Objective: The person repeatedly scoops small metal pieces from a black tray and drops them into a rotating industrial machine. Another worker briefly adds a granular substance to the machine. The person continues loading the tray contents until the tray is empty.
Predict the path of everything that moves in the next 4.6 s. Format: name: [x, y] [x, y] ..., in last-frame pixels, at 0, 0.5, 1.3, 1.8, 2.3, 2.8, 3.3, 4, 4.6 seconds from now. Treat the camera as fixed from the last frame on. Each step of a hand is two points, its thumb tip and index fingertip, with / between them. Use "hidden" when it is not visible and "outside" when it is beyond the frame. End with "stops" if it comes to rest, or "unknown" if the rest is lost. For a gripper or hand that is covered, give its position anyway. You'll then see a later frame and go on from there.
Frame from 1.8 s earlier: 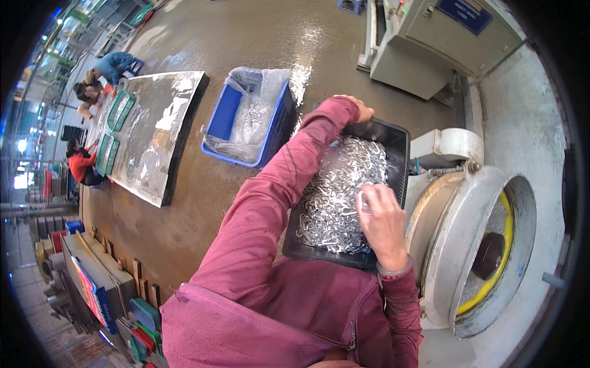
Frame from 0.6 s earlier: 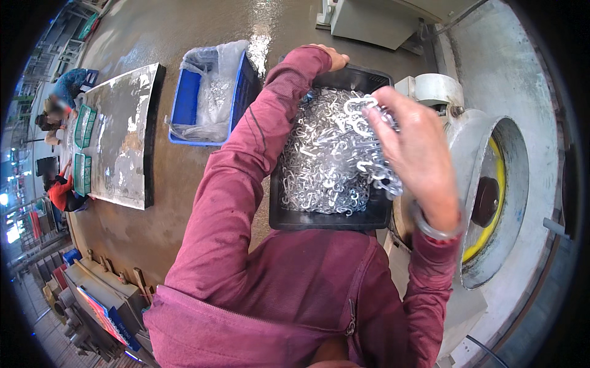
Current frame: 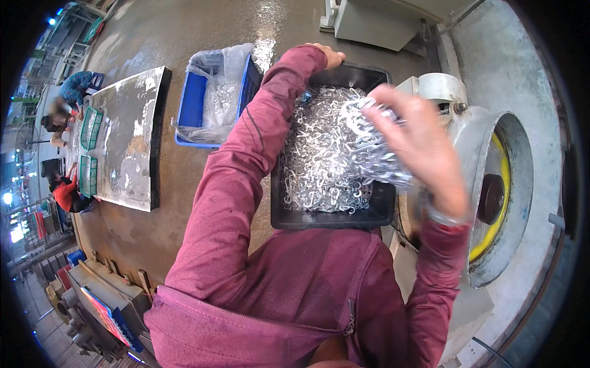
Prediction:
black plastic tray: [332, 148] [332, 148] [313, 147] [302, 149] [287, 150] [292, 139] [306, 142] [337, 153] [330, 148]
handful of silver metal hooks: [376, 143] [525, 151] [559, 181] [521, 137] [519, 182] [523, 230] hidden hidden hidden
left hand: [340, 57]/[327, 56] [331, 56]/[324, 58] [312, 57]/[304, 58] [290, 60]/[287, 60] [274, 64]/[271, 64] [292, 51]/[290, 51] [310, 49]/[305, 50] [352, 64]/[338, 59] [342, 59]/[339, 58]
right hand: [370, 113]/[376, 108] [510, 39]/[492, 35] unknown

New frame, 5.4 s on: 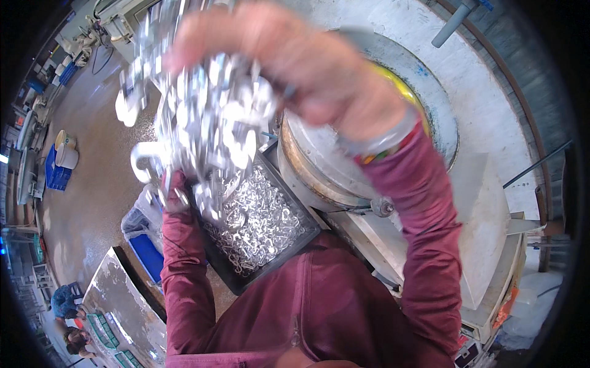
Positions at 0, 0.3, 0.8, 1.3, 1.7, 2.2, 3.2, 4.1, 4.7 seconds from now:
black plastic tray: [251, 219] [246, 209] [236, 221] [238, 225] [229, 230] [238, 212] [249, 210] [247, 221] [247, 212]
handful of silver metal hooks: [203, 115] [328, 8] [339, 97] [348, 52] [395, 73] hidden hidden hidden hidden
handful of silver metal hooks: hidden hidden hidden hidden hidden hidden hidden [232, 227] [228, 196]
left hand: [198, 152]/[196, 155] [197, 149]/[193, 151] [182, 163]/[181, 165] [181, 171]/[177, 177] [175, 176]/[174, 179] [183, 149]/[181, 152] [200, 144]/[197, 149] [191, 164]/[191, 165] [197, 149]/[194, 152]

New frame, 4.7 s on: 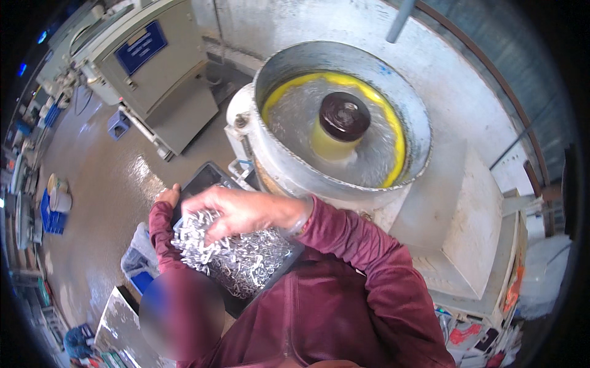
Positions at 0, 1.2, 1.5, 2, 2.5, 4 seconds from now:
black plastic tray: [235, 241] [229, 244] [226, 250] [228, 248] [227, 245] [212, 250]
handful of silver metal hooks: [198, 238] [414, 113] [405, 122] hidden hidden hidden
left hand: [178, 187]/[176, 191] [173, 191]/[173, 193] [169, 202]/[168, 202] [172, 200]/[172, 203] [171, 194]/[170, 196] [151, 224]/[155, 228]
right hand: [208, 247]/[190, 233] [417, 112]/[413, 109] [409, 127]/[403, 122] [349, 116]/[338, 114] [409, 180]/[413, 181] [208, 270]/[196, 257]

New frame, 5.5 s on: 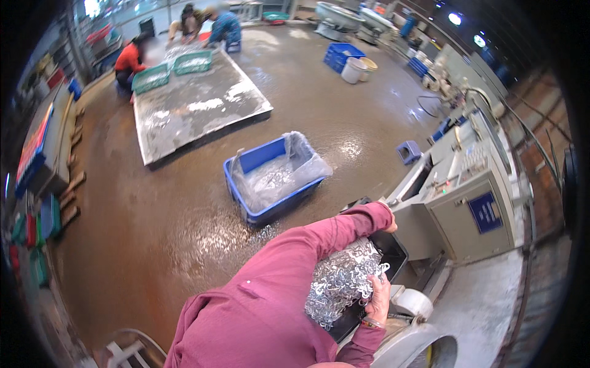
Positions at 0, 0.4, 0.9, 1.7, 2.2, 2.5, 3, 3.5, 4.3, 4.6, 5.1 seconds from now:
black plastic tray: [347, 274] [347, 277] [329, 279] [314, 269] [306, 263] [326, 281] [342, 290] [316, 272] [318, 281] stops
handful of silver metal hooks: [365, 280] [379, 280] [436, 307] [435, 362] outside outside hidden hidden hidden hidden hidden
handful of silver metal hooks: hidden hidden hidden hidden hidden hidden hidden hidden [341, 277] [360, 281] [433, 333]
left hand: [394, 225]/[385, 220] [394, 224]/[386, 221] [377, 229]/[379, 227] [367, 215]/[364, 212] [360, 208]/[354, 203] [373, 228]/[368, 222] [396, 247]/[389, 240] [371, 213]/[360, 206] [378, 233]/[371, 225] [377, 232]/[372, 229] [380, 242]/[374, 234]
right hand: [370, 279]/[371, 270] [390, 282]/[391, 270] [433, 343]/[441, 310] [445, 362]/[443, 360] outside outside [447, 362]/[454, 343] [317, 266]/[339, 247] [336, 276]/[339, 277] [358, 284]/[360, 273] [449, 335]/[443, 325]

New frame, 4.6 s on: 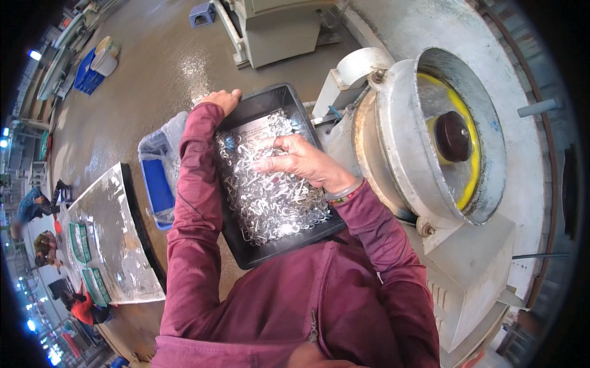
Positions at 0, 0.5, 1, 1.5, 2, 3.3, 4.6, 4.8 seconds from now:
black plastic tray: [275, 177] [278, 179] [266, 178] [260, 180] [259, 189] [275, 165] [271, 173] [270, 169]
handful of silver metal hooks: [263, 162] [385, 106] [504, 184] [505, 187] [469, 148] hidden hidden hidden
handful of silver metal hooks: hidden hidden hidden hidden hidden [280, 153] [394, 71] [472, 52]
left hand: [234, 97]/[231, 100] [249, 94]/[241, 97] [234, 98]/[232, 99] [231, 95]/[228, 97] [219, 107]/[215, 109] [239, 88]/[231, 97] [232, 92]/[230, 93] [229, 93]/[226, 94]
right hand: [263, 168]/[254, 156] [409, 83]/[383, 80] [516, 175]/[507, 166] [506, 185]/[506, 181] [472, 143]/[464, 135] [275, 160]/[275, 144] [402, 38]/[379, 34] [495, 24]/[476, 12]

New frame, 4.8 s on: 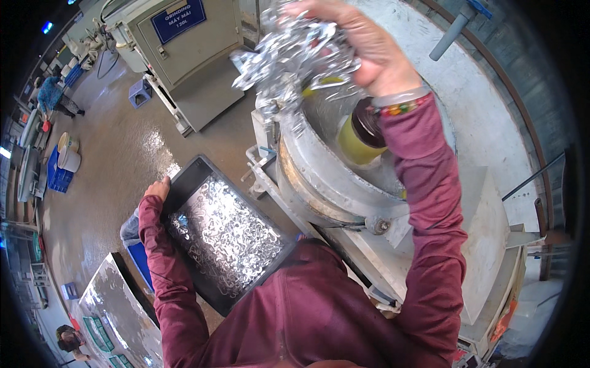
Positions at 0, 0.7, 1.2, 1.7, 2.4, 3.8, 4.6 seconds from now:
black plastic tray: [225, 235] [219, 248] [215, 250] [218, 241] [245, 232] [239, 231] [231, 247]
handful of silver metal hooks: [293, 61] [334, 56] [407, 85] hidden hidden hidden hidden
handful of silver metal hooks: hidden hidden hidden hidden hidden [305, 89] [364, 63]
left hand: [166, 182]/[165, 183] [158, 204]/[157, 205] [156, 200]/[156, 202] [165, 182]/[164, 181] [194, 165]/[188, 166] [191, 169]/[189, 170] [170, 194]/[170, 197]
right hand: outside/[274, 7] [339, 46]/[336, 48] [406, 77]/[405, 74] [427, 138]/[427, 135] [223, 252]/[212, 214] [300, 44]/[274, 57] [371, 54]/[366, 53]

